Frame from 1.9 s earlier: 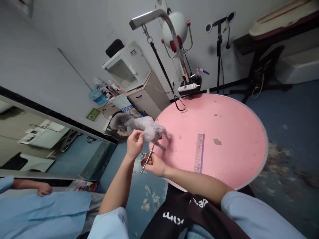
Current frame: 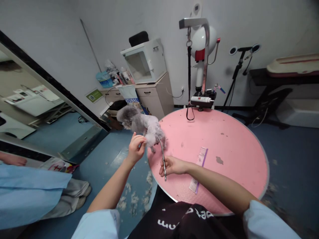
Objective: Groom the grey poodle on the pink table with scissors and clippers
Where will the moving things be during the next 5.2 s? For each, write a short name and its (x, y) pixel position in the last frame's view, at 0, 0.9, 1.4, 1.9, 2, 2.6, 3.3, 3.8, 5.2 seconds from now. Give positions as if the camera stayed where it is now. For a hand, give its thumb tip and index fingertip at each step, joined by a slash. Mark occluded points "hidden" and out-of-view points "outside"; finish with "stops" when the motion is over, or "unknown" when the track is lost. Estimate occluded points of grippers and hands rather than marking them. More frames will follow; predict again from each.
curved steel grooming scissors: (163, 159) (161, 156) (184, 179) (208, 172) (210, 168) (177, 151) (174, 137) (170, 135) (171, 139)
grey poodle: (146, 124) (142, 124) (139, 124) (145, 123) (144, 121) (139, 120) (138, 120) stops
left hand: (145, 141)/(146, 143) (142, 141)/(143, 143) (159, 135)/(160, 137) (180, 123)/(181, 125) (181, 123)/(181, 124) (173, 117)/(175, 118) (170, 117)/(173, 118) (169, 117)/(174, 116) (169, 115)/(171, 117)
right hand: (163, 178)/(163, 166) (161, 172)/(160, 162) (187, 178)/(193, 180) (213, 179)/(215, 178) (207, 176)/(209, 178) (174, 162)/(180, 163) (175, 145)/(175, 143) (170, 143)/(169, 140) (173, 147)/(171, 142)

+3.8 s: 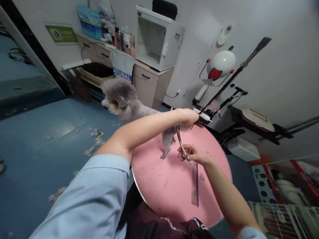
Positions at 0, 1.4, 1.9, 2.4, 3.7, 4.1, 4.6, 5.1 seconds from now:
curved steel grooming scissors: (182, 148) (182, 152) (191, 179) (203, 179) (210, 196) (228, 207) (211, 185) (205, 142)
purple and steel comb: (195, 181) (195, 181) (195, 181) (195, 181) (201, 183) (222, 187) (188, 178) (188, 178)
grey poodle: (145, 112) (145, 111) (145, 113) hidden (159, 127) stops
left hand: (188, 128)/(191, 127) (188, 126)/(187, 127) (158, 125)/(157, 127) unknown
right hand: (184, 160)/(178, 153) (183, 164)/(179, 156) (193, 183)/(195, 186) (199, 185)/(199, 187) (199, 184)/(197, 186) (224, 197)/(213, 196) (202, 177)/(199, 175) (197, 143)/(197, 146)

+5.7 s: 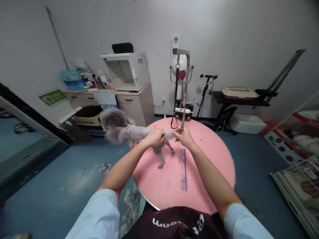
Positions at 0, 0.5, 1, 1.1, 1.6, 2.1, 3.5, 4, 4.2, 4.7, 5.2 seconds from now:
curved steel grooming scissors: (183, 123) (171, 154) (178, 171) (181, 171) (190, 156) (180, 153) (172, 151) (176, 150) (176, 148) (175, 157) (162, 157)
purple and steel comb: (183, 169) (183, 169) (183, 169) (188, 167) (180, 155) (172, 155) (184, 164) stops
left hand: (163, 136)/(165, 139) (164, 134)/(164, 137) (162, 135)/(162, 139) (161, 136)/(162, 139) (163, 137)/(163, 140) (162, 136)/(162, 139) (163, 137)/(163, 141) (162, 140)/(162, 143) (162, 140)/(161, 144) (161, 140)/(160, 143) (162, 138)/(162, 141)
right hand: (173, 133)/(175, 135) (164, 160)/(167, 154) (182, 172)/(185, 172) (187, 174)/(189, 170) (177, 151)/(178, 158) (177, 149)/(174, 157) (169, 163)/(168, 156) (181, 164)/(174, 157) (184, 163)/(176, 157) (175, 170)/(171, 159) (153, 166)/(156, 157)

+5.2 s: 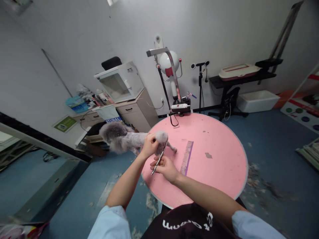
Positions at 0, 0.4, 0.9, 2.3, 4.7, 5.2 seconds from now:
curved steel grooming scissors: (160, 158) (159, 153) (157, 154) (218, 182) hidden hidden
purple and steel comb: (186, 159) (186, 159) (186, 159) (209, 168) (219, 158) (219, 158)
grey poodle: (134, 141) (134, 141) (134, 140) (137, 139) hidden (142, 140)
right hand: (151, 169)/(155, 160) (148, 158)/(152, 155) (143, 161)/(150, 157) (223, 176)/(224, 178) unknown

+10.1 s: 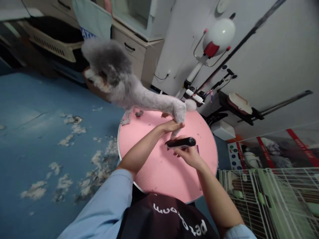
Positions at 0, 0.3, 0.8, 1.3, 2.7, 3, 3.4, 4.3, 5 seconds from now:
black and white electric clippers: (181, 143) (203, 138) (204, 139) (200, 136) (212, 144) (207, 146) (192, 153) (197, 163) (188, 171)
grey poodle: (149, 100) (156, 101) (165, 107) (164, 106) (168, 108) (168, 108) (160, 113) (183, 136) hidden
left hand: (189, 124)/(182, 127) (189, 123)/(185, 128) (173, 121)/(179, 128) (168, 124)/(176, 131) (166, 123)/(177, 131) (167, 122)/(176, 132) (166, 127)/(163, 132) (183, 149)/(174, 152) unknown
right hand: (177, 150)/(179, 142) (195, 142)/(198, 138) (199, 141)/(201, 135) (198, 137)/(196, 132) (206, 146)/(204, 145) (201, 149)/(201, 145) (187, 157)/(185, 153) (195, 172)/(195, 165) (187, 163)/(183, 164)

